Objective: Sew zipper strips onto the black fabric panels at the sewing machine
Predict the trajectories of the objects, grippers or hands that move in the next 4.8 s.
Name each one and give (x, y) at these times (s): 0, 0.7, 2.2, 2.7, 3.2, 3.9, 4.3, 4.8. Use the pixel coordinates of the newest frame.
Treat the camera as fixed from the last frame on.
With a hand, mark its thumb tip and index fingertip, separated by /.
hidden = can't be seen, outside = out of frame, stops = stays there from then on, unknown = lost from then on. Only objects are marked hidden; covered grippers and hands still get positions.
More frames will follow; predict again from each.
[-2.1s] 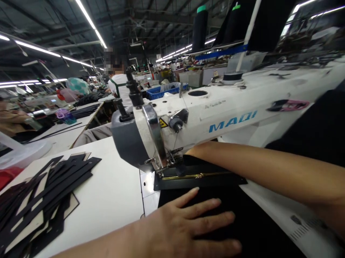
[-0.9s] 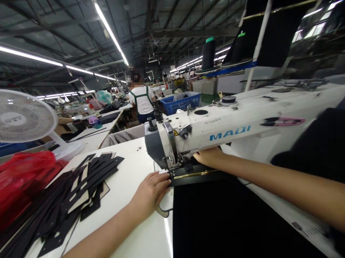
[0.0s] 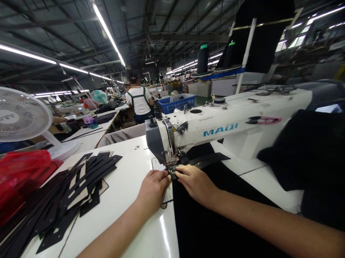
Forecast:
black fabric panel with gold zipper and trim: (217, 186) (214, 188) (210, 235) (239, 211) (223, 208) (224, 210) (213, 195) (215, 197)
left hand: (170, 181)/(173, 179) (169, 177)/(171, 178) (184, 185)/(184, 191) (183, 244)/(192, 246) (173, 194)/(179, 191) (173, 192)/(178, 192) (168, 192)/(175, 183) (173, 193)/(182, 187)
right hand: (179, 178)/(175, 177) (178, 173)/(174, 174) outside/(169, 255) unknown

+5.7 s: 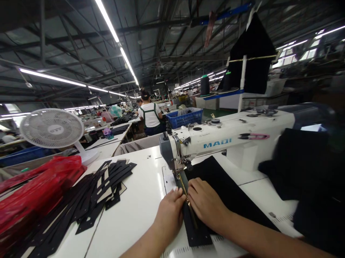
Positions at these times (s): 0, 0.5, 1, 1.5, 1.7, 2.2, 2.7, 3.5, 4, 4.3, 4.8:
black fabric panel with gold zipper and trim: (218, 195) (219, 198) (213, 191) (207, 180) (213, 178) (211, 180) (211, 181) (203, 177) (202, 177) (207, 176) (206, 171)
left hand: (180, 206)/(189, 196) (181, 210)/(189, 201) (181, 200)/(188, 193) (180, 197)/(187, 192) (180, 203)/(188, 197) (179, 206)/(187, 193) (179, 202)/(187, 191) (181, 197)/(184, 198) (181, 199)/(184, 199) (180, 196)/(185, 194) (180, 191)/(184, 191)
right hand: (192, 197)/(190, 200) (200, 230)/(187, 223) (197, 213)/(185, 211) (190, 200)/(182, 196) (187, 182)/(187, 183) (183, 169)/(184, 173) (193, 201)/(182, 195) (218, 171)/(226, 173) (216, 175)/(211, 171) (190, 200)/(182, 190) (190, 191)/(183, 186)

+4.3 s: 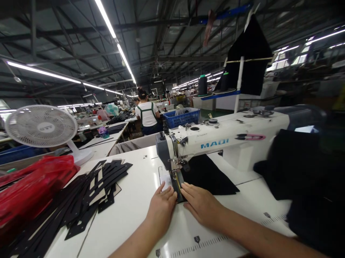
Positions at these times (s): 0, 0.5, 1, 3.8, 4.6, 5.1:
black fabric panel with gold zipper and trim: (204, 177) (202, 173) (200, 168) (217, 194) (212, 193) (221, 206)
left hand: (176, 198)/(181, 197) (176, 193)/(180, 193) (176, 187)/(178, 185) (179, 230)/(191, 213) (209, 222)/(210, 201) (176, 185)/(179, 186)
right hand: (186, 203)/(178, 192) (186, 193)/(179, 188) (182, 184)/(176, 182) unknown

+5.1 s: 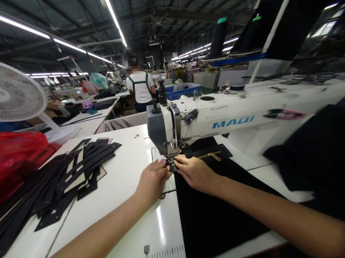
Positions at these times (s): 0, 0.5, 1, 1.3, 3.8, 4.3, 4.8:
black fabric panel with gold zipper and trim: (224, 197) (218, 194) (217, 191) (217, 195) hidden hidden hidden
black slotted trim strip: hidden hidden hidden hidden (119, 220) (172, 198) (172, 198)
left hand: (171, 171)/(173, 171) (170, 169)/(171, 171) (169, 167)/(170, 171) (169, 169)/(170, 171) (129, 217)/(129, 195) unknown

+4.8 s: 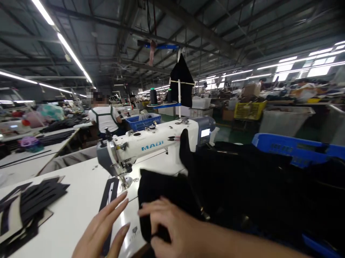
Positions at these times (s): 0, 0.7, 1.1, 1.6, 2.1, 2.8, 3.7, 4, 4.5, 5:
black fabric panel with gold zipper: (175, 201) (151, 228) (156, 227) (148, 232) (168, 195) (166, 198) (164, 199) (164, 198) (163, 198) (160, 199)
black slotted trim strip: (109, 204) (109, 204) (109, 204) (109, 204) (109, 204) (109, 204) (109, 204) (109, 204) (89, 250) (96, 238)
left hand: (125, 227)/(131, 203) (105, 214)/(104, 222) (147, 207)/(152, 203) (142, 190)/(138, 192) (124, 193)/(134, 188) (144, 234)/(135, 190) (143, 232)/(136, 188) (144, 252)/(140, 208) outside/(95, 248) outside/(104, 234)
right hand: (158, 236)/(160, 237) (169, 194)/(164, 180) (170, 195)/(167, 198) (181, 196)/(177, 195) outside/(161, 252) (166, 165)/(169, 168) (163, 178)/(167, 166) (142, 201)/(143, 185) (132, 205)/(129, 194) (140, 194)/(135, 186)

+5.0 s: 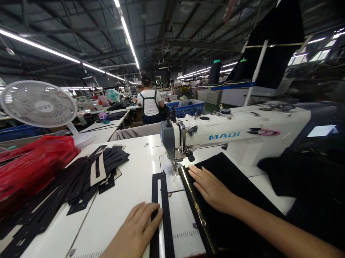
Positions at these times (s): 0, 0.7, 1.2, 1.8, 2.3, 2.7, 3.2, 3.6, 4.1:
black fabric panel with gold zipper: (224, 201) (231, 218) (231, 213) (226, 206) (230, 209) (221, 194) (218, 189) stops
black slotted trim strip: (161, 215) (182, 241) (198, 224) (196, 200) (200, 205) (191, 200) (188, 194) stops
left hand: (152, 243)/(166, 213) (167, 198)/(176, 185) (177, 192)/(185, 185) (177, 192)/(186, 183) (176, 191)/(186, 183) (179, 182)/(184, 177) stops
right hand: (195, 184)/(188, 173) (194, 195)/(187, 179) (196, 194)/(186, 179) (193, 193)/(183, 176) (194, 192)/(187, 175) (190, 187)/(182, 172) (190, 186)/(181, 172) stops

